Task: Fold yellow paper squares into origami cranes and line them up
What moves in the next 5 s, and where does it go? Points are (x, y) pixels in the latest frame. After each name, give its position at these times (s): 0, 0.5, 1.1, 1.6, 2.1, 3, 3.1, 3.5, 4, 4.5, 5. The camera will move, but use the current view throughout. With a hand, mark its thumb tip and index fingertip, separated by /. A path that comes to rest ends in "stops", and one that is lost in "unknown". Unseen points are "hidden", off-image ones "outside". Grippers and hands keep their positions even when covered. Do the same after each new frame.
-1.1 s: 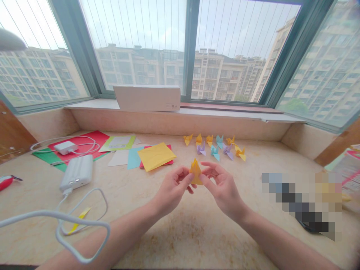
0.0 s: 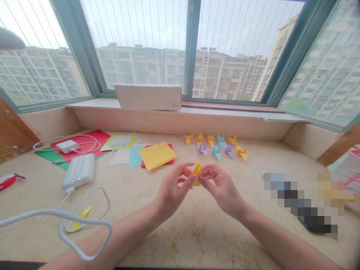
yellow origami crane: (197, 174) (197, 173) (196, 177) (195, 180) (196, 181) (196, 181) (196, 181) (196, 180) (195, 180) (199, 175) (199, 176)
left hand: (196, 175)/(196, 167) (195, 177)/(199, 175) (195, 175)/(197, 179) (193, 177)/(195, 184) (195, 178)/(196, 182) (196, 177)/(200, 178) (196, 176)/(198, 177) (194, 174)/(195, 178) (194, 172)/(195, 171) (200, 179)/(197, 174) (198, 179)/(199, 178)
right hand: (199, 178)/(200, 172) (199, 177)/(200, 174) (198, 179)/(199, 177) (198, 184)/(197, 182) (197, 184)/(196, 186) (199, 179)/(199, 180) (198, 180)/(199, 180) (198, 181)/(199, 181) (198, 180)/(200, 178) (203, 177)/(203, 174) (206, 177)/(204, 175)

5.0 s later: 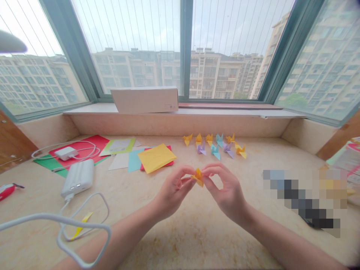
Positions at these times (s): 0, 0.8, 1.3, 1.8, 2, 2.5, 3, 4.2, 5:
left hand: (197, 180)/(198, 179) (200, 182)/(199, 180) (198, 177)/(195, 172) (194, 176)/(193, 166) (195, 176)/(195, 172) (198, 178)/(197, 176) (196, 178)/(197, 179) (196, 175)/(191, 164) (194, 175)/(196, 166)
right hand: (204, 177)/(202, 176) (203, 174)/(200, 176) (200, 176)/(201, 168) (199, 177)/(201, 176) (200, 176)/(202, 175) (202, 175)/(201, 174) (204, 179)/(198, 181) (200, 176)/(201, 167) (202, 177)/(199, 175)

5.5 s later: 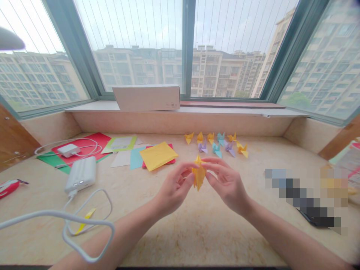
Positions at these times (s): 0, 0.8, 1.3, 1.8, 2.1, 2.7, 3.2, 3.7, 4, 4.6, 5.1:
yellow origami crane: (199, 173) (198, 172) (200, 170) (199, 170) (198, 171) (198, 180) (200, 179) (199, 178) (200, 176) (200, 177) (200, 183)
left hand: (196, 176)/(199, 171) (197, 178)/(202, 170) (199, 179)/(199, 180) (199, 176)/(194, 176) (198, 173)/(193, 167) (199, 174)/(197, 176) (198, 174)/(197, 170) (197, 174)/(195, 176) (196, 173)/(195, 170) (198, 174)/(198, 177) (199, 177)/(199, 180)
right hand: (207, 175)/(201, 167) (205, 174)/(201, 169) (205, 177)/(203, 175) (205, 176)/(204, 177) (205, 174)/(209, 166) (199, 176)/(199, 166) (202, 175)/(203, 172) (202, 176)/(202, 174) (204, 174)/(205, 168) (200, 177)/(197, 177) (197, 181)/(196, 185)

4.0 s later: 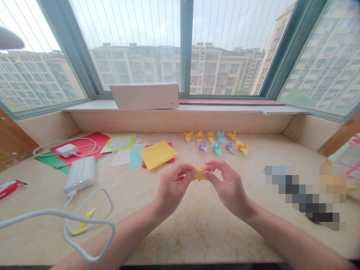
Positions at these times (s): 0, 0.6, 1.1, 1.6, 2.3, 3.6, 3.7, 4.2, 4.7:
yellow origami crane: (200, 174) (200, 175) (200, 181) (200, 173) (201, 169) (202, 172) (204, 172) (205, 174) (206, 175)
left hand: (195, 172)/(195, 169) (197, 173)/(198, 175) (199, 176)/(199, 179) (193, 168)/(192, 171) (198, 169)/(193, 164) (201, 175)/(201, 175) (202, 176)/(201, 176) (204, 180)/(203, 179) (205, 181)/(205, 181)
right hand: (204, 173)/(205, 166) (199, 175)/(197, 175) (197, 179)/(196, 183) (197, 180)/(195, 171) (204, 172)/(204, 155) (206, 166)/(206, 163) (205, 167)/(205, 161) (207, 166)/(202, 163) (208, 168)/(202, 166)

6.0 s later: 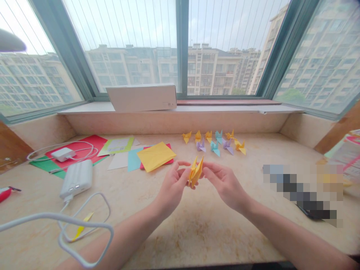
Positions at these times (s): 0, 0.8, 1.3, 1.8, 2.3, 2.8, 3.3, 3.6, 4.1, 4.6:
yellow origami crane: (196, 173) (200, 175) (197, 173) (197, 171) (198, 173) (197, 174) (199, 176) (200, 177) (200, 177) (198, 180)
left hand: (193, 168)/(192, 168) (200, 175)/(200, 173) (195, 170)/(191, 171) (202, 179)/(201, 172) (195, 172)/(199, 171) (194, 170)/(196, 168) (197, 174)/(196, 171) (198, 175)/(197, 171) (199, 176)/(200, 171) (197, 175)/(201, 173)
right hand: (203, 170)/(194, 167) (202, 171)/(203, 160) (205, 169)/(201, 158) (201, 171)/(200, 164) (204, 169)/(201, 162) (206, 168)/(204, 156) (205, 169)/(201, 164) (204, 170)/(201, 165) (203, 171)/(199, 166) (203, 172)/(200, 171)

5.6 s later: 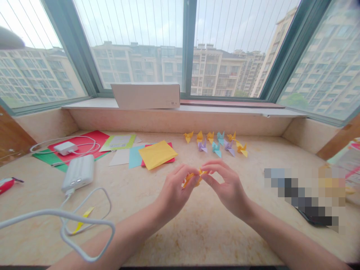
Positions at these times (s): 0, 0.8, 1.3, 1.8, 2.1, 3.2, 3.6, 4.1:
right hand: (203, 176)/(201, 172) (204, 177)/(202, 175) (204, 177)/(203, 175) (204, 177)/(203, 177) (204, 178)/(202, 179) (202, 175)/(207, 167) (202, 174)/(200, 175) (203, 172)/(200, 173)

